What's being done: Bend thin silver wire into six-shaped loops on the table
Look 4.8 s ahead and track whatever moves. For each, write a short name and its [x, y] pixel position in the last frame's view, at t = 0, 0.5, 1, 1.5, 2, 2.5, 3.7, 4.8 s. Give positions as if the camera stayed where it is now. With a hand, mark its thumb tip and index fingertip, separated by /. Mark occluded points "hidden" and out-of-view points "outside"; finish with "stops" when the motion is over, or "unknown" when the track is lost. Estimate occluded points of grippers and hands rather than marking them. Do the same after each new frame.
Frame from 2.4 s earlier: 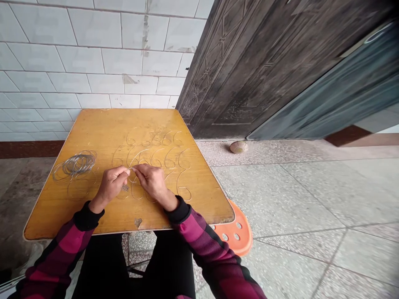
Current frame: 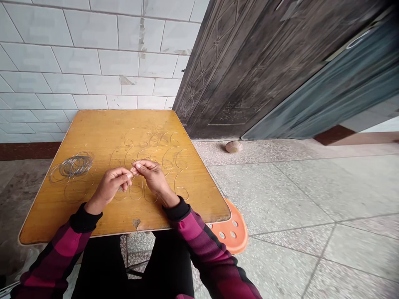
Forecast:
thin silver wire piece: [132, 169] [127, 157] [125, 162] [126, 163] [124, 162] [125, 159] [133, 170] [129, 163]
left hand: [131, 175]/[131, 181] [124, 168]/[124, 173] [124, 168]/[124, 164] [124, 168]/[124, 165] [119, 164]/[123, 167] [124, 168]/[125, 172] [134, 178]/[132, 187] [129, 171]/[129, 175]
right hand: [136, 165]/[132, 166] [139, 162]/[133, 163] [131, 175]/[130, 171] [131, 173]/[129, 161] [130, 174]/[127, 163] [131, 171]/[127, 165] [134, 169]/[132, 170] [140, 177]/[138, 178]

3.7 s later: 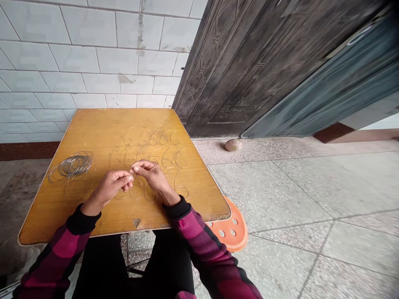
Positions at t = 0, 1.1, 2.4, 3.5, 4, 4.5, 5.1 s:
thin silver wire piece: [132, 169] [128, 162] [198, 189] [194, 190] stops
left hand: [133, 177]/[131, 186] [128, 171]/[129, 174] [111, 165]/[113, 164] [73, 190]/[74, 189] [73, 184]/[73, 192] [67, 195]/[70, 195] [75, 206]/[74, 199]
right hand: [134, 168]/[132, 170] [139, 176]/[138, 177] [207, 196]/[206, 203] unknown

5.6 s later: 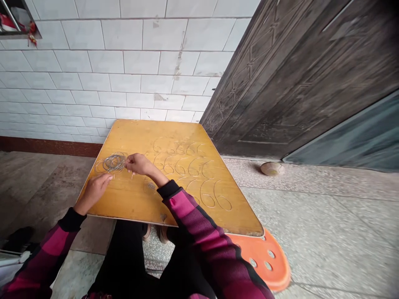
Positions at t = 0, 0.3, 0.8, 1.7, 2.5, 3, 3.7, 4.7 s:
thin silver wire piece: [123, 172] [128, 177] [146, 168] [162, 172] [172, 162] [177, 158] [165, 172] [165, 154]
left hand: [111, 178]/[114, 179] [103, 169]/[102, 176] [118, 171]/[118, 170] [160, 173]/[157, 180] [163, 178]/[159, 183] [160, 175]/[156, 179] [162, 177]/[159, 182] [153, 167]/[151, 169]
right hand: [128, 167]/[127, 169] [133, 180]/[131, 179] [155, 175]/[155, 173] [158, 169]/[158, 171] [188, 157]/[189, 159] [202, 151]/[203, 154] [161, 168]/[161, 167] [186, 155]/[186, 154]

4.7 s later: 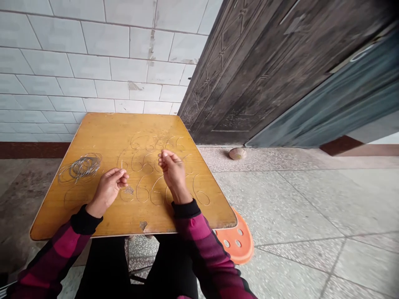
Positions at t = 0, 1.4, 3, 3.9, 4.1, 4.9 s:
thin silver wire piece: [138, 154] [127, 166] [125, 164] [120, 140] stops
left hand: [125, 171]/[125, 173] [122, 169]/[124, 165] [121, 169]/[119, 169] [121, 140]/[117, 139] [119, 138]/[116, 138] [60, 197]/[61, 200]
right hand: [162, 154]/[162, 152] [132, 171]/[129, 170] [137, 169]/[135, 168] [135, 181]/[130, 182] [135, 180]/[130, 182] [137, 178]/[133, 178]

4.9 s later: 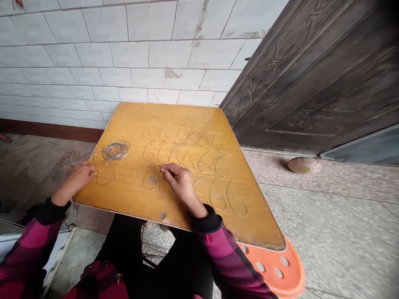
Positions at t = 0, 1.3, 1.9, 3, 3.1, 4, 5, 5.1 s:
thin silver wire piece: hidden hidden [124, 162] [160, 150] [160, 158] [161, 165] [159, 141] [162, 146]
left hand: [95, 172]/[95, 176] [123, 167]/[124, 172] [119, 167]/[121, 172] [150, 150]/[147, 151] [154, 155]/[152, 155] [154, 160]/[155, 163] [136, 142]/[135, 144] [142, 147]/[142, 149]
right hand: [163, 169]/[158, 168] [162, 170]/[156, 169] [161, 170]/[156, 169] [165, 170]/[160, 166] [166, 165]/[162, 159] [169, 159]/[166, 163] [200, 157]/[194, 155] [191, 155]/[185, 152]

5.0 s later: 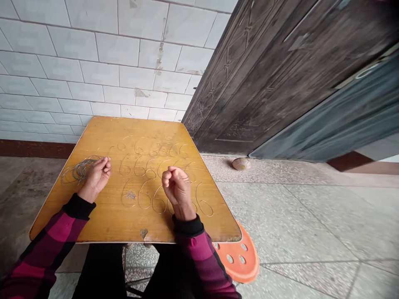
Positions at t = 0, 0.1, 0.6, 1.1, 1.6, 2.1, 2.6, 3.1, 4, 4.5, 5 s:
thin silver wire piece: [134, 156] [138, 161] [143, 183] [140, 184] [146, 181] [142, 182] [143, 183] [144, 179] [138, 182] [147, 181] [153, 174]
left hand: [111, 158]/[110, 160] [118, 163]/[117, 165] [138, 184]/[137, 187] [139, 187]/[136, 191] [141, 191]/[135, 198] [137, 183]/[134, 189] [140, 186]/[137, 193] [140, 188]/[137, 194] [138, 185]/[136, 191] [141, 191]/[137, 197] [135, 182]/[133, 186]
right hand: [171, 169]/[166, 168] [163, 168]/[158, 165] [150, 171]/[147, 171] [144, 173]/[142, 173] [170, 163]/[167, 161] [151, 169]/[150, 163] [151, 170]/[149, 167] [156, 167]/[155, 165] [141, 177]/[140, 175] [164, 166]/[163, 163] [188, 157]/[190, 156]

